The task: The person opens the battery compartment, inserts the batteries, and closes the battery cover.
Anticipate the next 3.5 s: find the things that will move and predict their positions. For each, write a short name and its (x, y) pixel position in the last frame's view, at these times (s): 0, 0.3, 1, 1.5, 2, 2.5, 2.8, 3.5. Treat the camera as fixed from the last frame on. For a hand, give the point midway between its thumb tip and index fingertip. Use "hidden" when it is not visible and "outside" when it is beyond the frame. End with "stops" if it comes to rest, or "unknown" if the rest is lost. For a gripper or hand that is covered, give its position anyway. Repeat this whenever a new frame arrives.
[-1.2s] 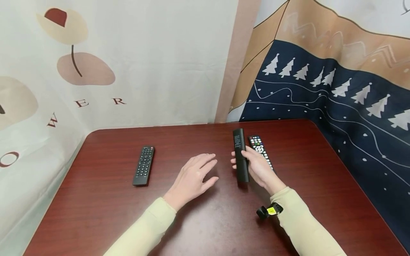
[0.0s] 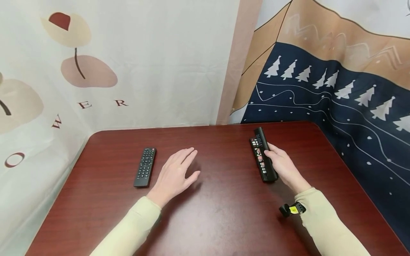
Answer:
slim black remote control: (267, 152) (273, 152) (280, 152) (282, 155) (282, 157) stops
left hand: (192, 162) (188, 159) (179, 155) (175, 153) (172, 152) (170, 150) (170, 149) (168, 144)
right hand: (259, 146) (265, 144) (273, 147) (276, 150) (277, 153) (277, 156) stops

